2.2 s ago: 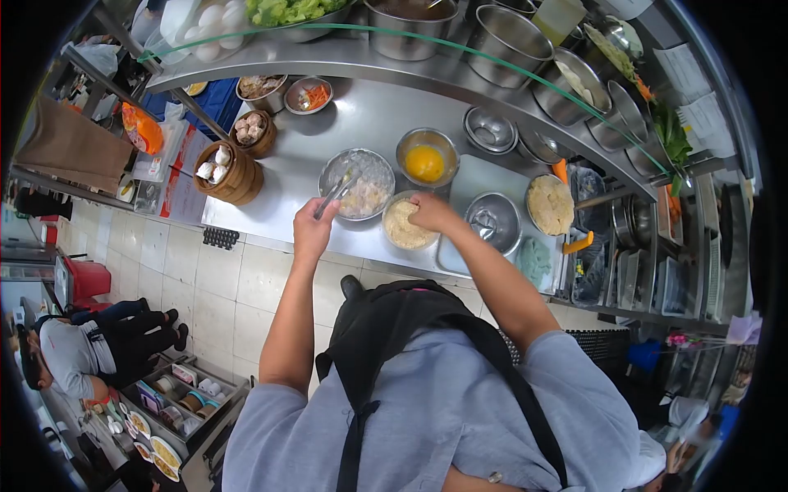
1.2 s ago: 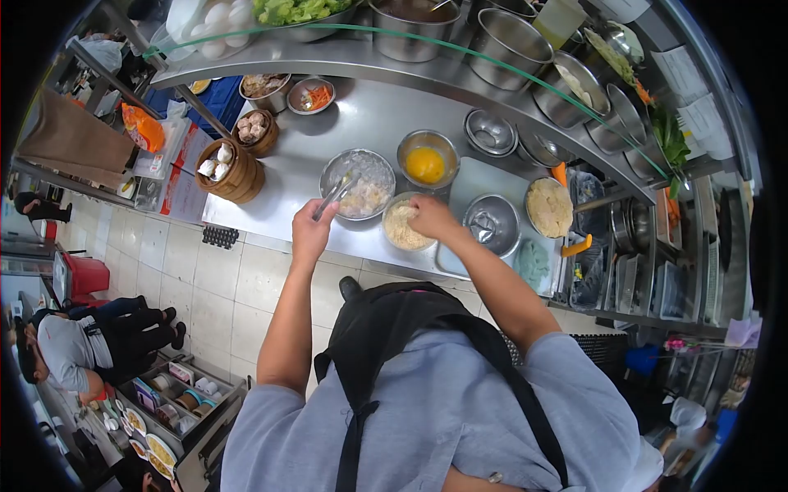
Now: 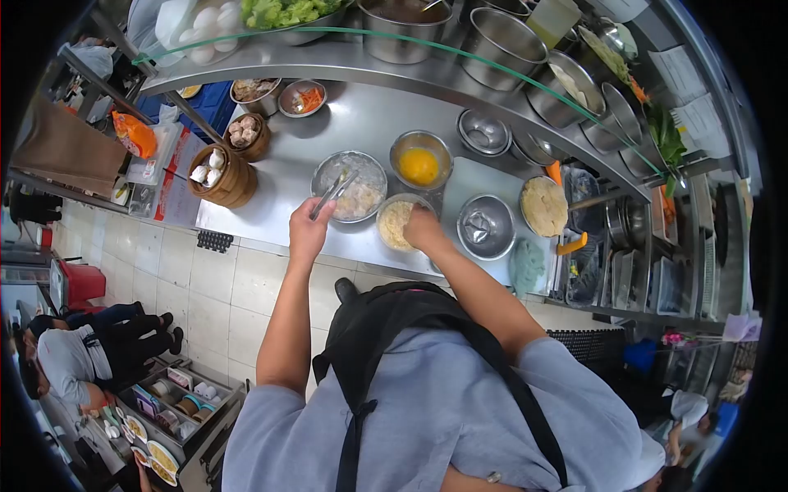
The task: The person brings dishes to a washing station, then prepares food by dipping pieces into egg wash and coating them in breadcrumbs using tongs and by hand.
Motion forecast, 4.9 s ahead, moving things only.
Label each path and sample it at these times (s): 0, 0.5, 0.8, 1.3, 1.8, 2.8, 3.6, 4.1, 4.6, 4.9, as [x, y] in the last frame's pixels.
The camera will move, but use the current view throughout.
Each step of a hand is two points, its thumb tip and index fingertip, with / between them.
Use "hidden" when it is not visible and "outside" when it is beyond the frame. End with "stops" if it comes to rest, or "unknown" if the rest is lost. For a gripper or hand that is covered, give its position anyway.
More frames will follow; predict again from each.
metal tongs: [331, 193] [329, 194] [329, 192] [330, 192] [360, 173] [417, 158] [405, 153] [393, 227] [363, 221] [337, 229]
breaded food piece: hidden hidden hidden [395, 221] [448, 214] [483, 226] stops
breaded food piece: hidden hidden hidden hidden hidden [432, 166] [421, 160] [410, 222] hidden hidden
left hand: [333, 203]/[328, 204] [331, 204]/[326, 204] [331, 202]/[326, 201] [330, 202]/[326, 202] [364, 181]/[353, 178] [411, 154]/[393, 147] [402, 155]/[391, 150] [387, 238]/[377, 230] [360, 236]/[349, 231] [340, 246]/[327, 248]
right hand: [409, 223]/[413, 215] [405, 218]/[408, 210] [397, 225]/[398, 221] [402, 225]/[406, 209] [455, 219]/[454, 210] [413, 233]/[406, 220] [404, 232]/[394, 205] [435, 207]/[434, 196] [409, 225]/[394, 208] [410, 223]/[404, 206]

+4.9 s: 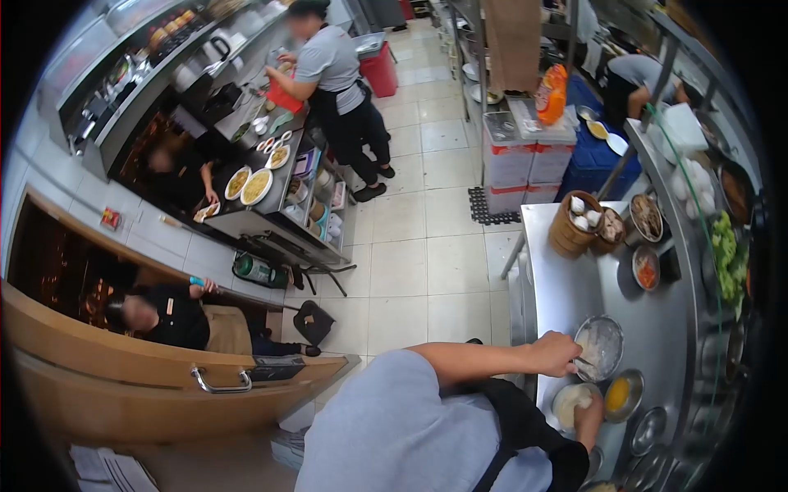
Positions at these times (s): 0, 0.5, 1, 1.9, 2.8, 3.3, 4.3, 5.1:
metal tongs: [585, 364] [582, 361] [587, 359] [594, 358] [593, 356] [592, 341] [589, 329] [616, 333]
breaded food piece: hidden hidden [570, 398] [569, 396] [576, 393] [567, 393] [587, 418] [572, 459]
left hand: [572, 371]/[567, 360] [570, 368]/[566, 356] [579, 364]/[579, 353] [586, 361]/[586, 349] [586, 360]/[585, 347] [585, 345]/[578, 334] [592, 322]/[584, 308] [617, 324]/[613, 312]
right hand: [576, 408]/[589, 397] [566, 401]/[569, 400] [566, 408]/[576, 399] [569, 402]/[577, 395] [577, 400]/[587, 393] [573, 397]/[575, 394] [593, 428]/[595, 421] [581, 463]/[583, 463]

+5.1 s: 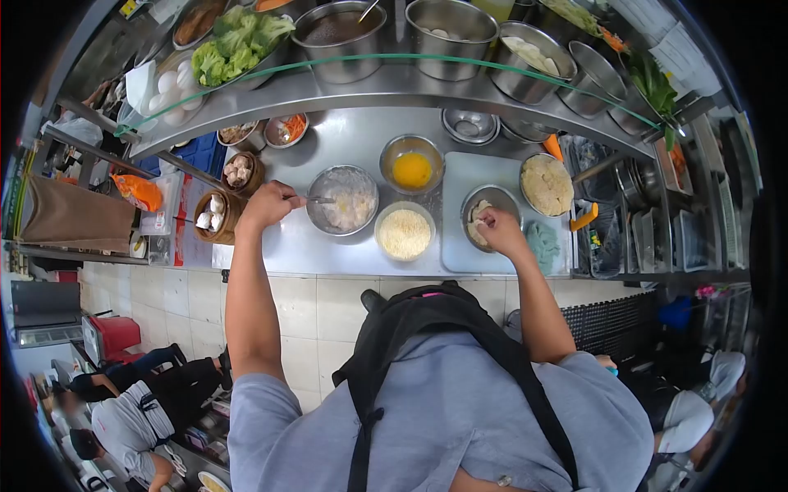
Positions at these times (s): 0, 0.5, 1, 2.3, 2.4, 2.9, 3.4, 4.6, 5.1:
metal tongs: [316, 200] [399, 165] [410, 164] [411, 170] [416, 167] [409, 156] [409, 157] [394, 225] [385, 227]
breaded food piece: [341, 203] [413, 163] [420, 170] [418, 163] [427, 165] [423, 154] [425, 151] [410, 227] [402, 231]
left hand: [303, 202]/[294, 204] [393, 166]/[381, 165] [409, 163]/[394, 158] [412, 181]/[401, 179] [412, 176]/[406, 173] [402, 161]/[391, 165] [405, 162]/[394, 168] [389, 233]/[376, 237] [381, 237]/[370, 242]
right hand: [478, 226]/[481, 220] [496, 230]/[497, 224] [506, 236]/[507, 234] [512, 231]/[512, 231] [511, 233]/[511, 231] [512, 227]/[512, 224] [409, 244]/[399, 229] [446, 205]/[445, 199] [409, 231]/[408, 216]

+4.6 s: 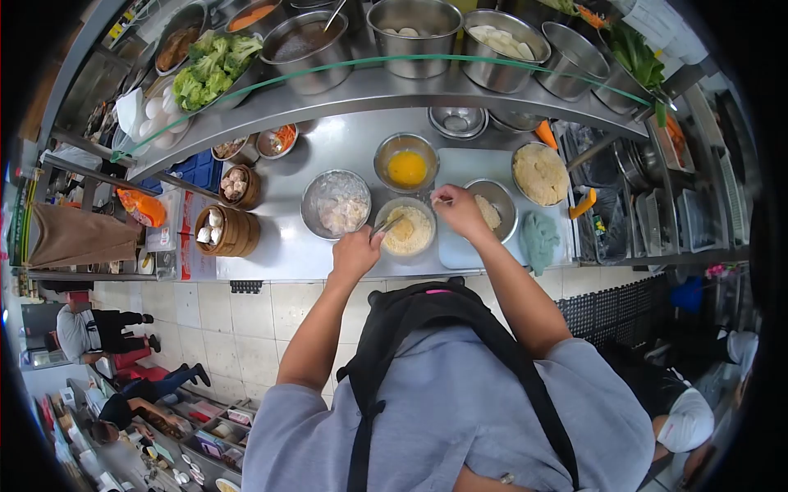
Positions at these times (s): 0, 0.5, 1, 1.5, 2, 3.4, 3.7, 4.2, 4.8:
metal tongs: [385, 226] [377, 230] [372, 225] [339, 234] [322, 240] [322, 227] [323, 230] [314, 238] [310, 241]
left hand: [380, 235]/[368, 239] [373, 239]/[363, 245] [362, 231]/[354, 232] [330, 245]/[326, 248] [318, 250]/[315, 252] [317, 243]/[318, 249] [318, 240]/[317, 246] [313, 247]/[313, 253] [310, 249]/[311, 252]
right hand: [435, 203]/[435, 196] [403, 231]/[401, 216] [413, 232]/[419, 220] [406, 240]/[406, 217] [409, 225]/[414, 216] [398, 241]/[406, 220] [402, 235]/[404, 216] [397, 239]/[400, 234] [405, 225]/[398, 207]

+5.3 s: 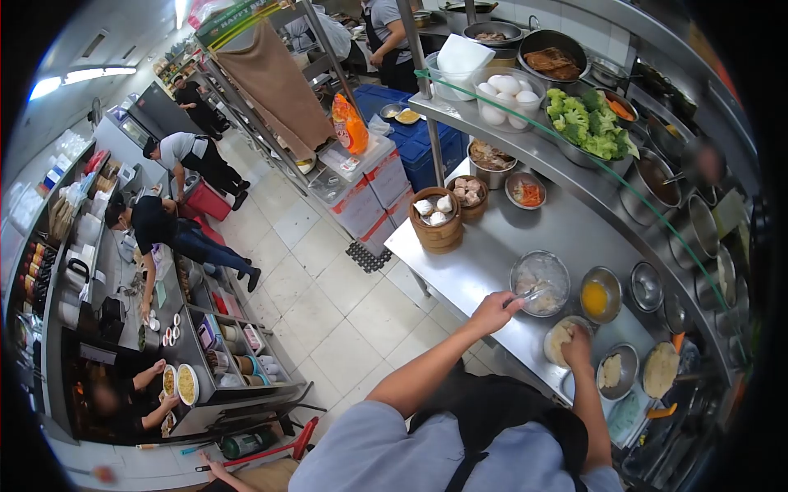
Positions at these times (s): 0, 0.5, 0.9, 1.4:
breaded food piece: [561, 339] [575, 331] hidden hidden
right hand: [568, 341]/[570, 330] [575, 341]/[581, 326] [578, 328]/[579, 324] [565, 340]/[573, 329]

